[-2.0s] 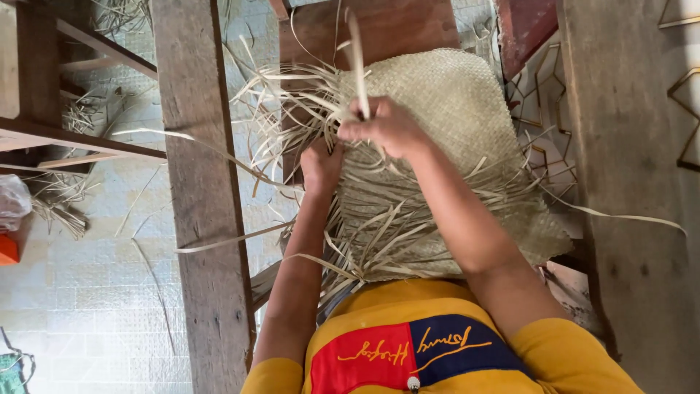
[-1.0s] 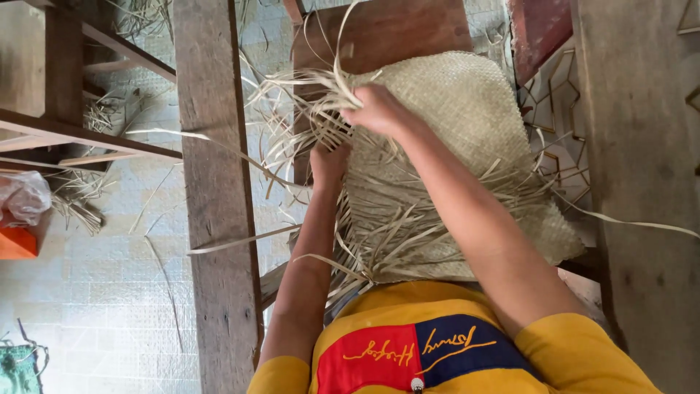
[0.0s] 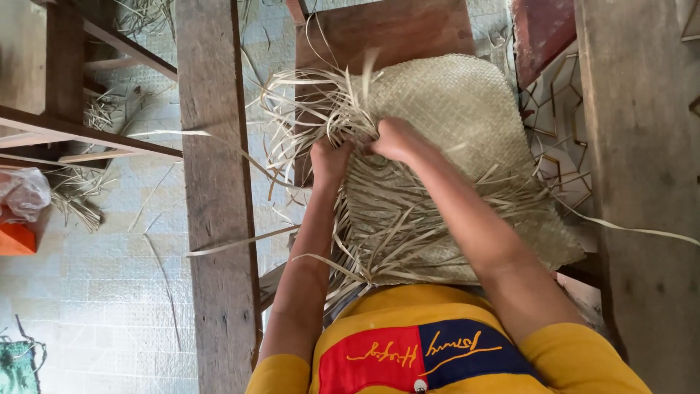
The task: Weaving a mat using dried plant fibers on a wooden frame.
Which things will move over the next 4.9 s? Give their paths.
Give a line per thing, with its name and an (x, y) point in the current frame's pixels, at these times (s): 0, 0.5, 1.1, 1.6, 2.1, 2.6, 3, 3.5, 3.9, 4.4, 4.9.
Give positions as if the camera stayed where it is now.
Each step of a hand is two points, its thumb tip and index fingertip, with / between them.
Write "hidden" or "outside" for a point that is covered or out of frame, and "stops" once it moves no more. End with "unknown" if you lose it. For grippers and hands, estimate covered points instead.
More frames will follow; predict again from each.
partly woven straw mat with loose fiber ends: (437, 167) (438, 166) (437, 166) (439, 170) (440, 166) (440, 166) (439, 169) (444, 172) (449, 173) (451, 176) (444, 183)
left hand: (347, 141)/(338, 155) (357, 139)/(350, 141) (352, 143)/(350, 149) (354, 138)/(350, 146) (361, 134)/(356, 138) (359, 126)/(359, 133) (364, 116)/(358, 130) (356, 123)/(356, 131) (261, 89)/(272, 90) (354, 149)/(346, 154) (333, 160)/(339, 166)
right hand: (357, 156)/(378, 148) (335, 106)/(339, 98) (369, 152)/(387, 140) (366, 152)/(382, 145) (346, 102)/(361, 96) (341, 111)/(358, 112) (360, 123)/(388, 98) (384, 165)/(382, 154) (442, 180)/(438, 168) (481, 225)/(497, 239) (477, 252)/(480, 243)

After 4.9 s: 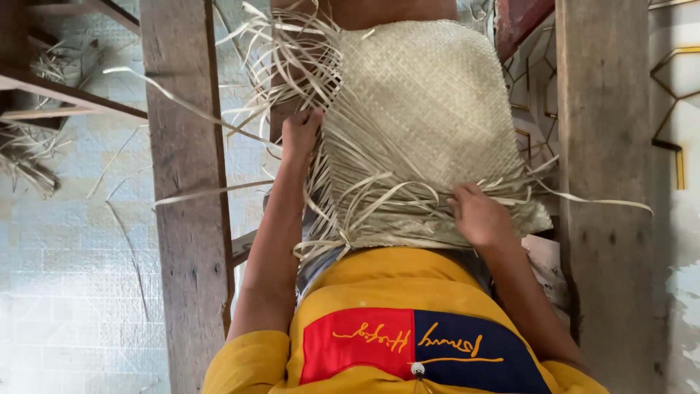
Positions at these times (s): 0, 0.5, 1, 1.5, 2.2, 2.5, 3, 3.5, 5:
partly woven straw mat with loose fiber ends: (421, 137) (421, 136) (417, 126) (416, 124) (420, 134) (421, 140) (355, 88) (369, 66) (368, 38)
left hand: (310, 112)/(316, 120) (318, 127)/(321, 122) (315, 135)/(318, 131) (289, 193)/(292, 192) (328, 112)/(325, 132) (343, 114)/(328, 114) (276, 120)/(280, 120) (321, 127)/(315, 132) (343, 40)/(335, 20)
right hand: (450, 203)/(453, 196) (364, 101)/(358, 82) (346, 116)/(342, 97) (348, 117)/(340, 97) (401, 134)/(413, 115) (379, 177)/(388, 160) (412, 149)/(425, 162) (468, 93)/(474, 96) (377, 2)/outside

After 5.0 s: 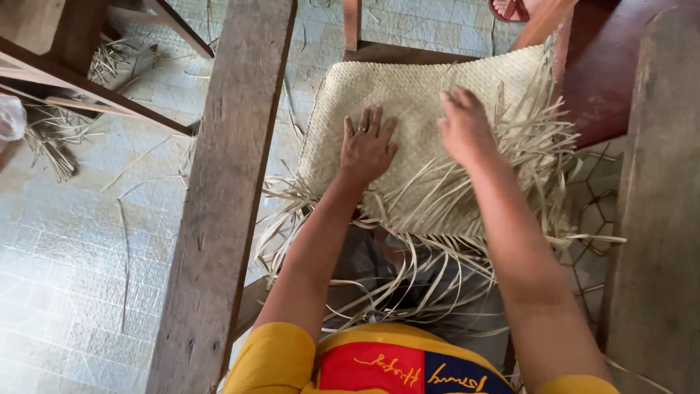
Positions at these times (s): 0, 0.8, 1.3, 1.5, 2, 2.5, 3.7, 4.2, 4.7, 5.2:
partly woven straw mat with loose fiber ends: (424, 148) (424, 140) (416, 134) (416, 137) (420, 137) (422, 139) (422, 144) (441, 156) (418, 143) (417, 144)
left hand: (399, 143)/(395, 119) (361, 112)/(344, 92) (360, 101)/(344, 82) (357, 100)/(346, 81) (350, 102)/(345, 81) (401, 144)/(400, 116) (370, 139)/(337, 112) (347, 153)/(343, 127) (330, 148)/(312, 133) (332, 158)/(320, 156)
right hand: (443, 122)/(443, 94) (472, 112)/(496, 96) (477, 99)/(506, 76) (478, 100)/(508, 80) (476, 104)/(511, 79) (479, 95)/(500, 72) (478, 153)/(514, 139) (574, 170)/(582, 147) (497, 215)/(522, 203) (497, 209)/(506, 215)

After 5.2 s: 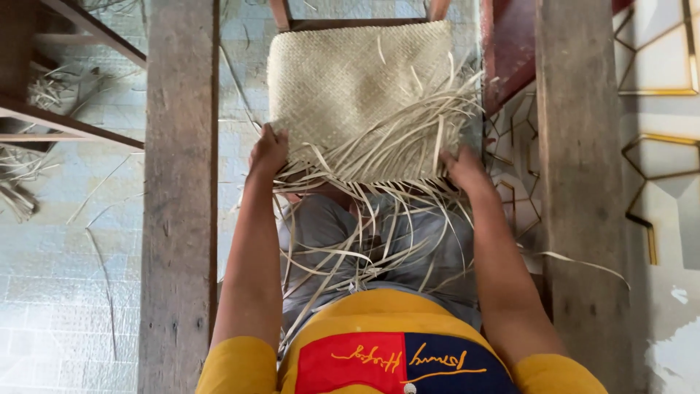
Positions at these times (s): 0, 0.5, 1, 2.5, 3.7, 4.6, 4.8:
left hand: (285, 131)/(275, 133) (303, 93)/(281, 69) (308, 70)/(285, 51) (289, 40)/(271, 33) (259, 119)/(241, 108) (322, 232)/(322, 214) (324, 232)/(324, 215)
right hand: (445, 148)/(456, 154) (439, 59)/(444, 40) (406, 49)/(432, 29) (412, 22)/(441, 8) (453, 105)/(464, 96) (473, 168)/(475, 168) (476, 165)/(482, 161)

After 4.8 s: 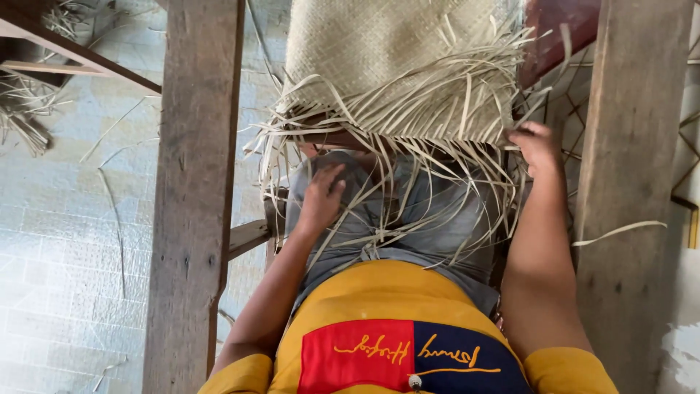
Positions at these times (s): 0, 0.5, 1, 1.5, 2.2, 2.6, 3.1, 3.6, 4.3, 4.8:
partly woven straw mat with loose fiber ends: (401, 57) (405, 54) (417, 46) (418, 47) (415, 53) (415, 52) (401, 56) (404, 38) (411, 43) (403, 44)
left hand: (342, 185)/(343, 167) (363, 140)/(374, 125) (392, 149)/(386, 115) (321, 78)/(306, 56) (348, 99)/(336, 74) (293, 61)/(294, 35) (307, 25)/(287, 16) (349, 15)/outside (361, 15)/outside outside
right hand: (508, 131)/(515, 128) (469, 134)/(479, 110) (438, 154)/(454, 131) (515, 117)/(521, 101) (526, 140)/(529, 129) (545, 82)/(545, 68) (503, 26)/(511, 24) outside outside outside

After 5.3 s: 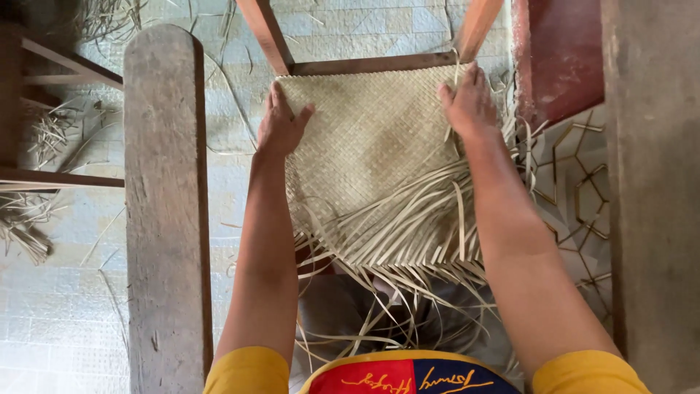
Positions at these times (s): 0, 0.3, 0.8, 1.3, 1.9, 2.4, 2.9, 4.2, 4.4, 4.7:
partly woven straw mat with loose fiber ends: (381, 164) (380, 162) (380, 162) (386, 164) (399, 173) (389, 175) (388, 202) (382, 167) (381, 166) (384, 195)
left hand: (311, 104)/(274, 82) (299, 101)/(285, 79) (296, 91)/(280, 81) (303, 148)/(266, 129) (267, 175)/(244, 160) (300, 212)/(270, 187) (262, 239)/(233, 218) (312, 163)/(279, 135) (309, 161)/(272, 136) (266, 215)/(253, 193)
right hand: (440, 85)/(476, 62) (446, 73)/(474, 70) (454, 63)/(473, 75) (469, 100)/(484, 98) (519, 123)/(540, 102) (471, 218)/(494, 200) (522, 242)/(547, 217) (444, 166)/(475, 140) (447, 159)/(476, 136) (522, 176)/(531, 154)

